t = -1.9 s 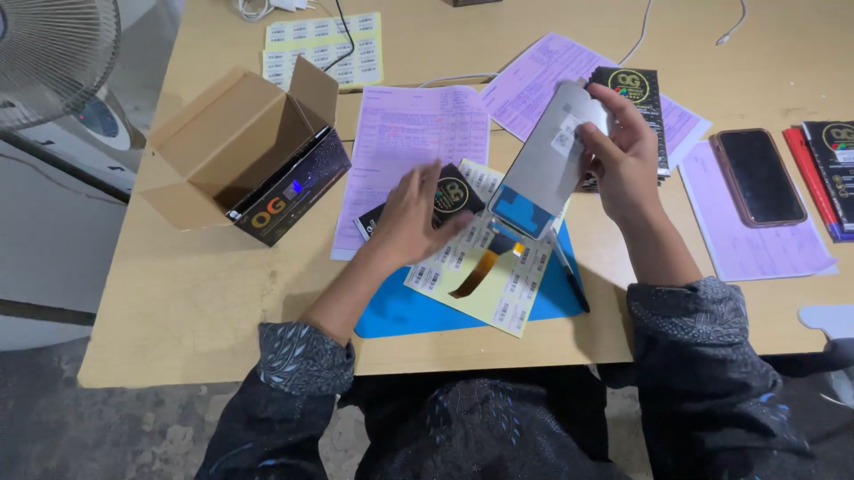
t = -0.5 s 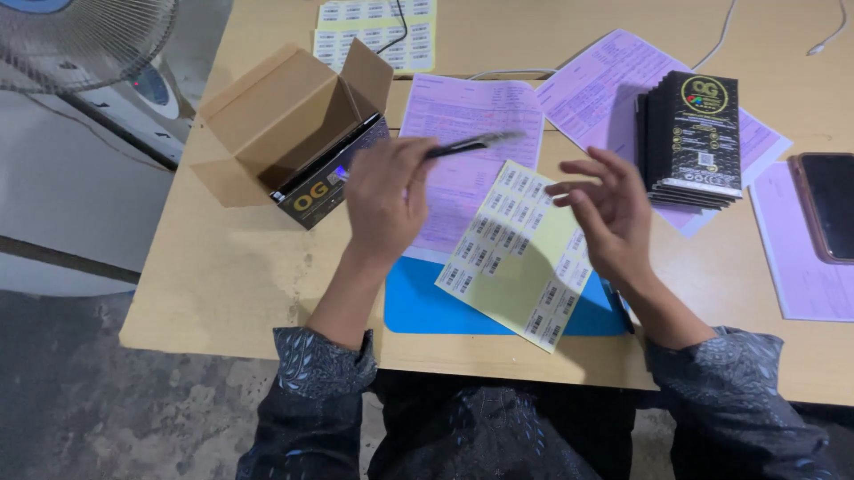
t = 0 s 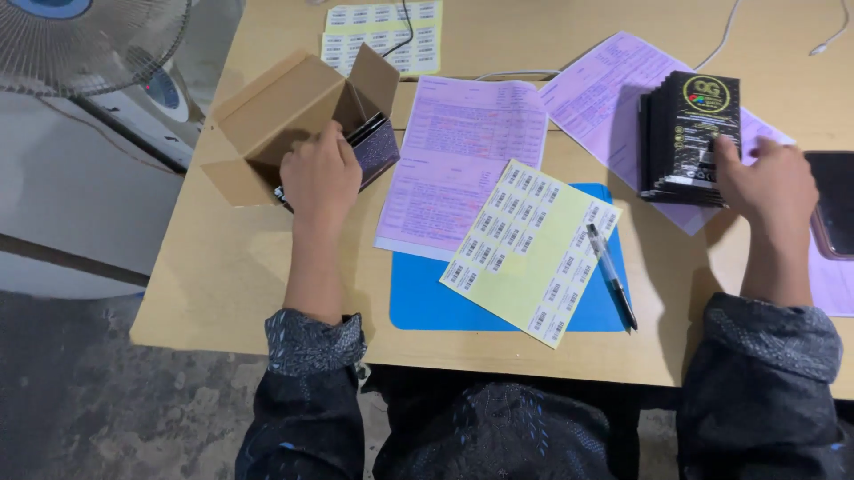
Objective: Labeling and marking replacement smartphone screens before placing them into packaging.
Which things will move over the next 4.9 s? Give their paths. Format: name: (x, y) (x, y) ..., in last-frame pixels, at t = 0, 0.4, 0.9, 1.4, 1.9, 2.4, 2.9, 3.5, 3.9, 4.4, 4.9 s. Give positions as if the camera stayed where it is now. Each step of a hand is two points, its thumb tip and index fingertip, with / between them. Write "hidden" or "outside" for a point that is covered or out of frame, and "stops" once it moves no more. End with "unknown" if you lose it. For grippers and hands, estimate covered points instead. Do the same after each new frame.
black OG screen sleeve: (706, 131) (683, 108) (493, 192) (487, 210) (464, 209) stops
phone screen with orange flex cable: hidden hidden hidden (555, 188) (576, 221) (532, 179) (553, 158) (543, 165) (579, 146) (631, 128) (607, 140)
left hand: (336, 141)/(340, 137) (446, 165)/(438, 137) (513, 225)/(463, 141) (517, 236)/(517, 173) (533, 252)/(540, 223) (507, 226)/(504, 210) (528, 248)/(534, 255) (533, 251)/(531, 252) (528, 240)/(539, 237) (544, 286)/(557, 275) (538, 321)/(556, 305)
right hand: (721, 137)/(752, 153) (695, 144)/(711, 123) (539, 249)/(531, 205) (608, 183)/(605, 183) (635, 166)/(623, 182) (555, 225)/(551, 205) (560, 207)/(555, 180) (551, 216)/(549, 192) (579, 204)/(584, 178) (642, 166)/(628, 152) (624, 175)/(614, 154)

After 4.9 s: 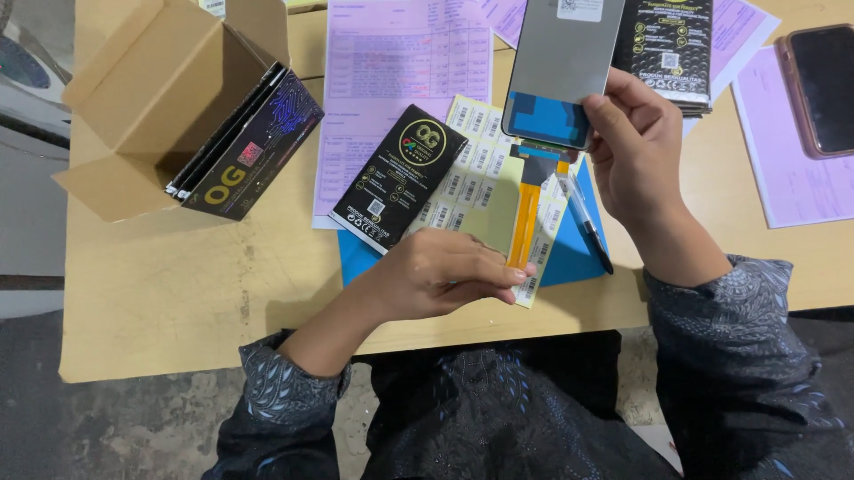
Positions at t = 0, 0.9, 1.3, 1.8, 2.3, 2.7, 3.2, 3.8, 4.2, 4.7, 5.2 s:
phone screen with orange flex cable: (566, 53) (502, 120) (454, 175) (413, 126) (476, 121) (448, 94) (464, 111) (446, 138) (425, 138) (421, 143) (461, 196)
clear protective film with OG logo: hidden hidden hidden (413, 126) (476, 121) (457, 200) (491, 171) (459, 213) (453, 197) (432, 148) (462, 163)
left hand: (505, 297)/(523, 279) (490, 239)/(517, 267) (481, 216)/(491, 214) (333, 132)/(329, 124) (443, 188)/(422, 118) (411, 169)/(396, 116) (414, 198)/(404, 123) (377, 200)/(382, 132) (379, 212)/(379, 137) (387, 179)/(393, 130) (398, 180)/(419, 160)
right hand: (591, 97)/(577, 69) (527, 204)/(516, 172) (492, 186)/(471, 199) (498, 165)/(511, 118) (564, 101)/(563, 100) (512, 241)/(515, 240) (598, 122)/(595, 130) (561, 194)/(564, 197) (549, 175)/(551, 180) (530, 153)/(531, 157) (564, 133)/(557, 148)

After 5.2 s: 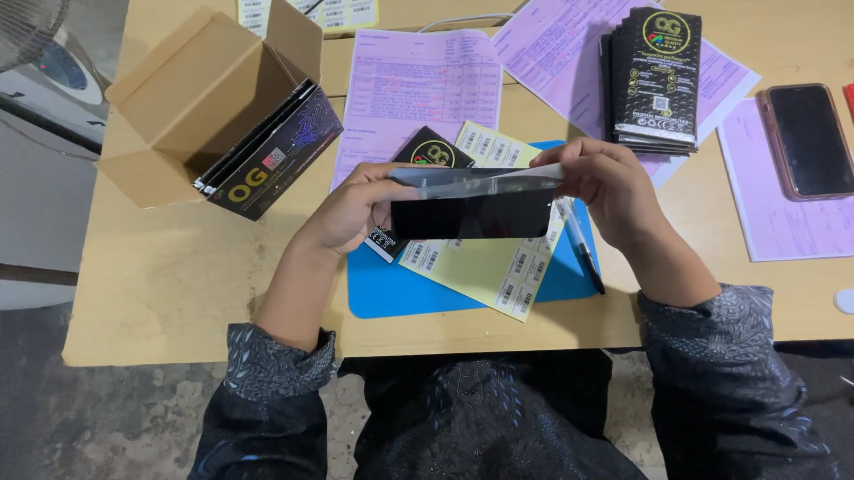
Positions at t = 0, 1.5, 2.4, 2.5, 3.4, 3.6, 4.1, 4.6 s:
phone screen with orange flex cable: (471, 211) (473, 149) (503, 152) (501, 153) (507, 197) (511, 201) (502, 215) (494, 222)
clear protective film with OG logo: (474, 180) (477, 146) (503, 152) (502, 153) (507, 197) (511, 201) (502, 215) (494, 222)
left hand: (413, 191)/(433, 175) (403, 152)/(435, 162) (440, 178)/(466, 162) (442, 178)/(467, 162) (491, 215)/(493, 217) (467, 220)/(475, 240) (476, 222)/(477, 243) (483, 208)/(497, 209)
right hand: (568, 159)/(561, 173) (611, 118)/(604, 131) (527, 147)/(522, 137) (547, 127)/(545, 114) (506, 189)/(517, 163) (518, 193)/(522, 172) (505, 218)/(511, 204) (496, 223)/(497, 211)

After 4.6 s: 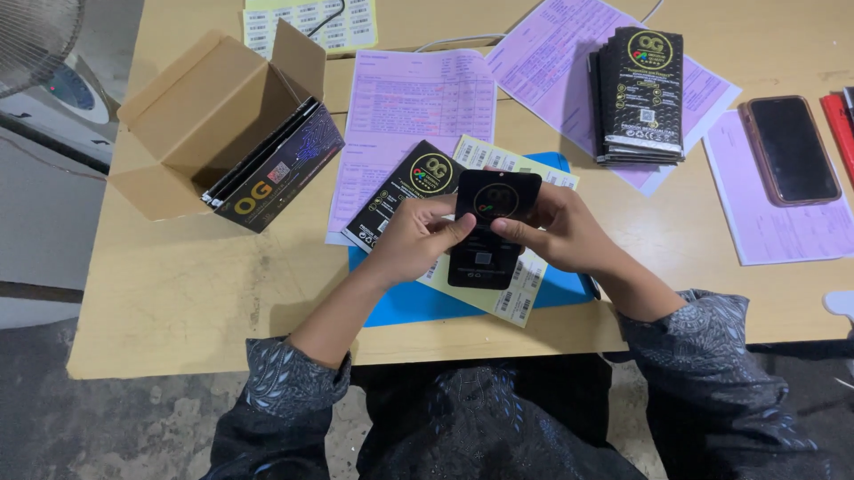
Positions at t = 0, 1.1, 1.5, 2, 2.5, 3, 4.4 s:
phone screen with orange flex cable: (491, 228) (479, 203) (479, 199) (472, 194) (462, 190) (455, 186) (444, 156)
clear protective film with OG logo: (491, 228) (479, 203) (479, 199) (472, 194) (462, 190) (455, 186) hidden
left hand: (480, 215)/(493, 215) (476, 208)/(467, 178) (467, 199)/(466, 174) (460, 193)/(459, 166) (455, 187)/(452, 164) (448, 183)/(440, 158) (449, 205)/(412, 138)
right hand: (492, 229)/(494, 217) (484, 217)/(487, 179) (503, 194)/(486, 191) (480, 206)/(479, 218) (478, 225)/(474, 222) (496, 235)/(478, 212) (495, 220)/(495, 207)

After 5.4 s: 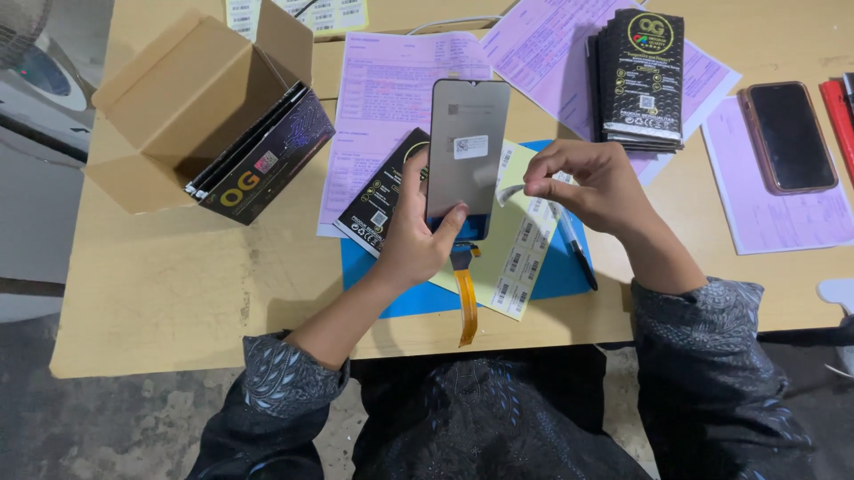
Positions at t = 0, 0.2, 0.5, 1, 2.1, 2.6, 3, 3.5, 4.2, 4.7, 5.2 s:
phone screen with orange flex cable: (466, 160) (485, 176) (503, 189) (502, 189) (495, 218) (459, 265) (465, 277) (472, 282) stops
black and clear pen: (574, 244) (574, 244) (574, 244) (574, 244) (574, 244) (645, 254) (545, 291) (524, 292) (526, 293) (526, 294) (518, 300)
small white barcode sticker: (511, 192) (514, 167) (511, 163) (511, 163) (503, 191) (443, 244) (458, 263) (467, 271) stops
left hand: (462, 206)/(438, 146) (478, 221)/(464, 162) (492, 231)/(485, 173) (491, 231)/(484, 176) (470, 259)/(464, 205) (465, 272)/(436, 228) (484, 287)/(458, 251) (483, 301)/(465, 267) (479, 299)/(463, 265) stops
right hand: (518, 196)/(527, 184) (524, 168)/(534, 160) (521, 165)/(534, 155) (523, 162)/(563, 143) (570, 215)/(563, 176) (574, 259)/(616, 265) (476, 263)/(501, 267) (496, 257)/(511, 287) (498, 258)/(516, 287) (502, 257)/(519, 291) (501, 258)/(518, 298)

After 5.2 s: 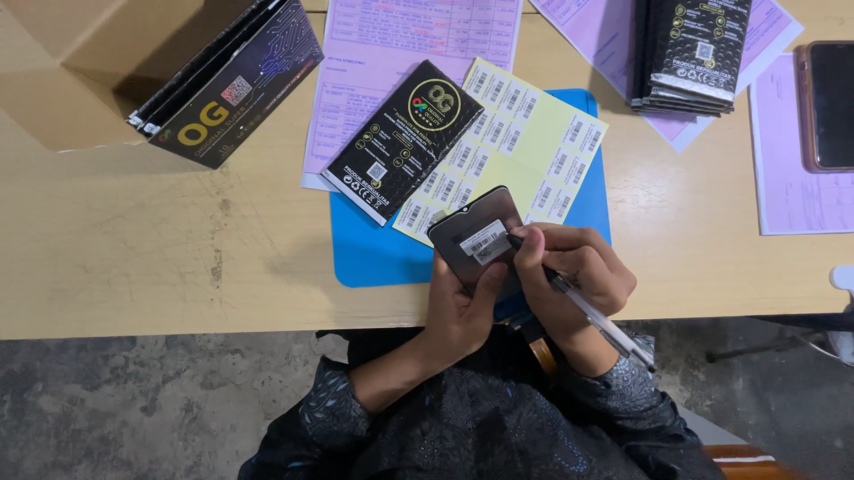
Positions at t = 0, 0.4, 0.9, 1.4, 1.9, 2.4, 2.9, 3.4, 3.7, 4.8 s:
black OG screen sleeve: (403, 143) (403, 143) (403, 143) (409, 112) (442, 121) (460, 97) (215, 25) (204, 52) stops
phone screen with orange flex cable: (486, 252) (482, 254) (546, 224) (624, 33) (588, 55) hidden hidden hidden hidden hidden
black OG screen sleeve: (706, 32) (706, 32) (706, 32) (706, 32) (706, 32) (706, 32) (708, 7) outside (464, 128) (417, 146)
black and clear pen: (584, 304) (568, 202) (671, 300) stops
small white barcode sticker: (483, 239) (468, 233) (557, 191) outside (635, 28) hidden hidden hidden hidden hidden
left hand: (492, 269)/(477, 227) (496, 271)/(448, 220) (538, 243)/(525, 187) (477, 137)/(420, 37) (496, 151)/(463, 53) (448, 106)/(444, 66) (207, 26)/outside (342, 42)/outside (537, 213)/(430, 41) (514, 172)/(497, 102)
right hand: (531, 232)/(546, 277) (555, 221)/(587, 198) (575, 199)/(578, 128) (683, 19)/outside (636, 56)/(698, 5) (525, 135)/(544, 61) outside (728, 19)/(752, 0) (500, 179)/(508, 155) (683, 40)/(661, 58)

